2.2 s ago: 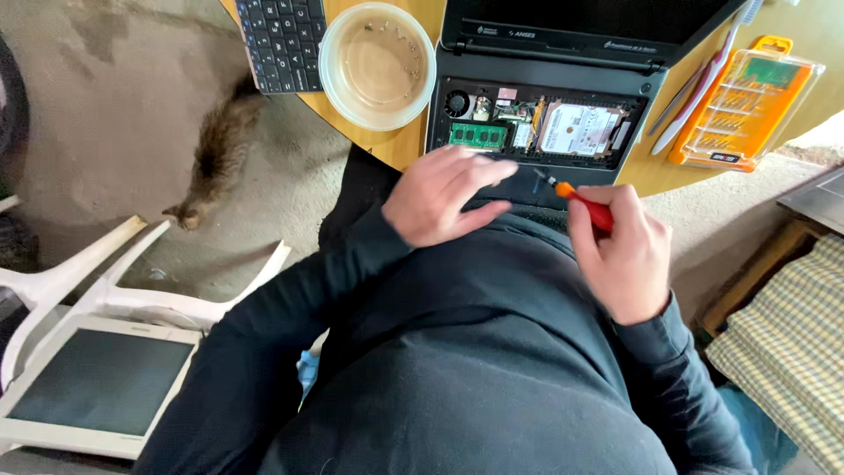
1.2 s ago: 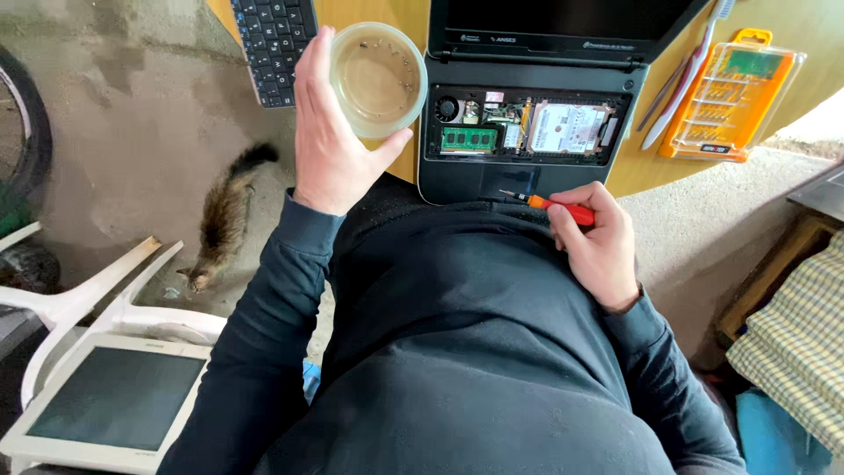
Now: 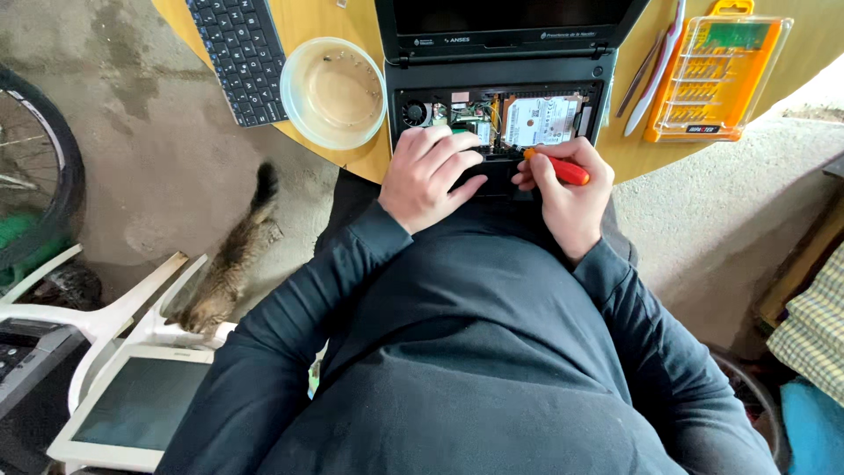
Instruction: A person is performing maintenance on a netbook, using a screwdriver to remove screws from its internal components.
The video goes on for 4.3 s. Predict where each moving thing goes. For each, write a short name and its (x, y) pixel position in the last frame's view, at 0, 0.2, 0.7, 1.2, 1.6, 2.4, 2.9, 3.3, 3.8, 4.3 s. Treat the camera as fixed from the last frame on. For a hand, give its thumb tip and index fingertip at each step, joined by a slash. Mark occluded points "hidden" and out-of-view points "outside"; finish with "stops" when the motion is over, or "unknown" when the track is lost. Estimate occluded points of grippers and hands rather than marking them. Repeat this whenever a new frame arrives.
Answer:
red and orange screwdriver: (555, 166) (549, 164) (547, 163) (548, 164) (539, 160) (552, 149) (551, 151) (547, 150) (541, 156) (540, 161)
right hand: (534, 157)/(535, 154) (531, 156)/(533, 150) (529, 154)/(533, 147) (530, 153)/(534, 148) (522, 148)/(529, 144) (530, 138)/(535, 144) (527, 138)/(527, 136) (526, 135)/(525, 134) (518, 144)/(520, 144) (517, 147)/(519, 147)

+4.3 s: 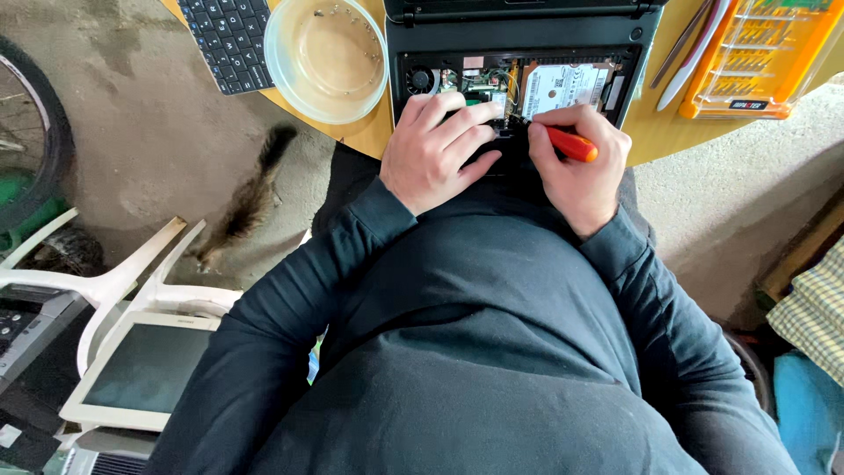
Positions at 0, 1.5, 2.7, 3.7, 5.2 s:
red and orange screwdriver: (562, 140) (504, 147) (407, 114) (416, 99) (385, 80)
round clear plastic container: (326, 59) (326, 59) (324, 60) (328, 55) (321, 42)
left hand: (503, 143)/(487, 138) (367, 118)/(231, 59) (371, 99)/(251, 11) (368, 91)/(260, 18) (370, 72)/(252, 3)
right hand: (536, 123)/(539, 123) (468, 155)/(478, 138) (394, 122)/(396, 99) (404, 93)/(409, 87) (373, 84)/(373, 66)

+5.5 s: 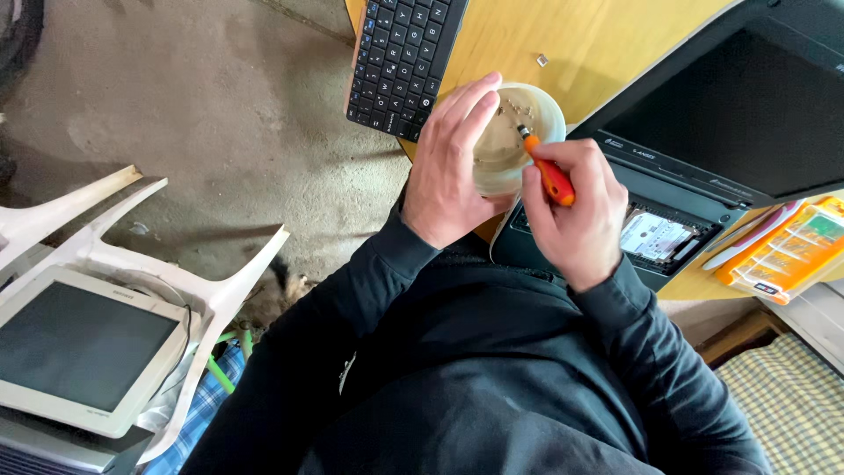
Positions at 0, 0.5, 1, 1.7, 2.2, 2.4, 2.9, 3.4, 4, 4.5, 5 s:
red and orange screwdriver: (549, 170) (583, 186) (590, 196) (548, 178) (548, 171) (547, 169) (547, 167) (550, 165) (548, 165) (547, 165) (627, 186)
left hand: (534, 172)/(495, 98) (537, 180)/(497, 96) (529, 168)/(494, 94) (536, 168)/(493, 97) (532, 163)/(493, 98) (533, 160)/(493, 98) (531, 160)/(493, 98) (527, 160)/(493, 98) (525, 157)/(495, 98) (527, 158)/(493, 100) (532, 182)/(496, 96)
right hand: (534, 165)/(540, 156) (569, 169)/(571, 168) (578, 179)/(583, 181) (541, 167)/(540, 161) (536, 157)/(536, 154) (535, 156)/(536, 152) (536, 155)/(536, 151) (537, 154)/(536, 149) (538, 152)/(537, 150) (537, 153)/(535, 150) (611, 174)/(606, 175)

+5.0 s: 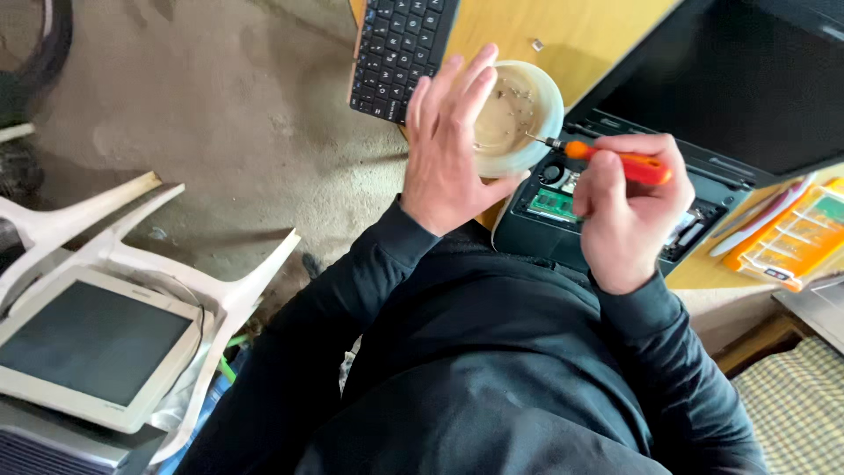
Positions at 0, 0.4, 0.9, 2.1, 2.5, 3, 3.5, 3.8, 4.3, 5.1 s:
red and orange screwdriver: (617, 161) (739, 252) (692, 235) (681, 232) (681, 231) (685, 233) (682, 233) (683, 233) (692, 264) (692, 273)
tiny metal screw: hidden hidden hidden hidden hidden hidden hidden (634, 192) (628, 234) (641, 238)
left hand: (529, 167)/(487, 77) (568, 225)/(535, 156) (612, 258)/(610, 242) (634, 234)/(630, 214) (634, 222)/(626, 212) (636, 220)/(624, 211) (638, 221)/(622, 213) (637, 222)/(622, 213) (654, 246)/(635, 203) (646, 235)/(620, 192)
right hand: (602, 150)/(597, 151) (737, 233)/(729, 249) (690, 222)/(680, 225) (677, 222)/(675, 220) (676, 220)/(674, 217) (681, 221)/(678, 219) (677, 222)/(675, 222) (679, 222)/(677, 223) (694, 253)/(687, 254) (691, 265)/(687, 264)

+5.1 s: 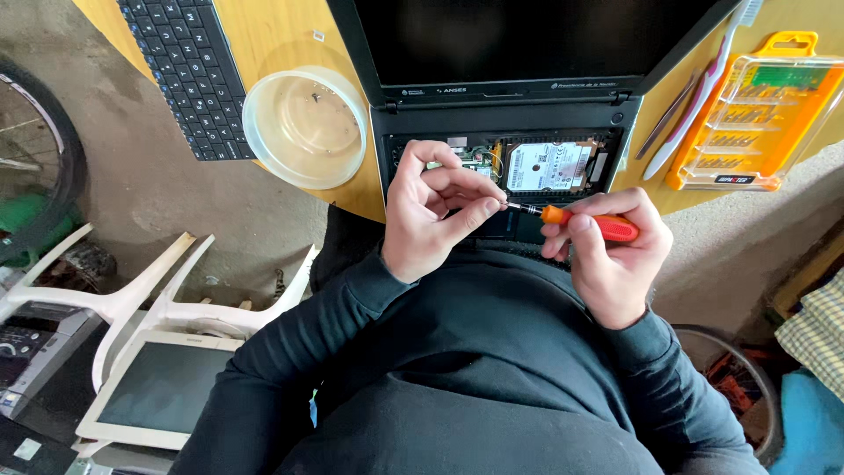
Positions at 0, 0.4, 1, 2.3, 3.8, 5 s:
red and orange screwdriver: (585, 222) (584, 229) (577, 230) (531, 194) (527, 192) (524, 186)
left hand: (497, 203)/(459, 163) (500, 206)/(463, 165) (500, 198)/(497, 181) (504, 150)/(487, 108) (497, 150)/(492, 102) (497, 145)/(494, 105)
right hand: (579, 214)/(583, 211) (571, 219)/(579, 217) (563, 219)/(572, 221) (526, 189)/(526, 185) (525, 185)/(522, 183) (518, 183)/(521, 175)

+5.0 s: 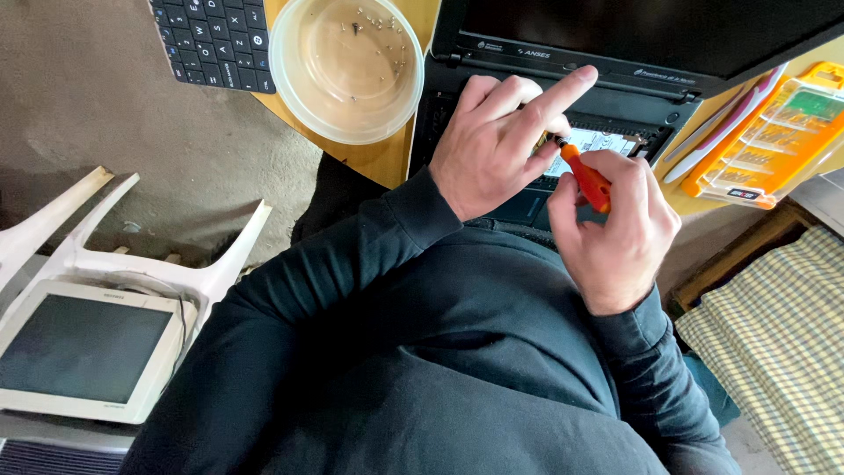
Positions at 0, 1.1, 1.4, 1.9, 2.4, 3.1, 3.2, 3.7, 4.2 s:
red and orange screwdriver: (585, 175) (578, 166) (581, 174) (575, 165) (579, 165) (578, 164) (576, 163) (574, 157) (602, 217)
left hand: (549, 126)/(579, 82) (557, 122)/(580, 81) (562, 129)/(586, 78) (559, 129)/(586, 80) (576, 139)/(591, 80) (566, 129)/(587, 84) (558, 126)/(587, 84) (560, 129)/(587, 80) (561, 160)/(581, 112)
right hand: (577, 171)/(587, 163) (572, 174)/(578, 151) (562, 167)/(604, 187) (575, 175)/(577, 155) (561, 175)/(598, 169) (586, 186)/(582, 179) (578, 182)/(579, 175) (570, 174)/(588, 172) (593, 212)/(600, 213)

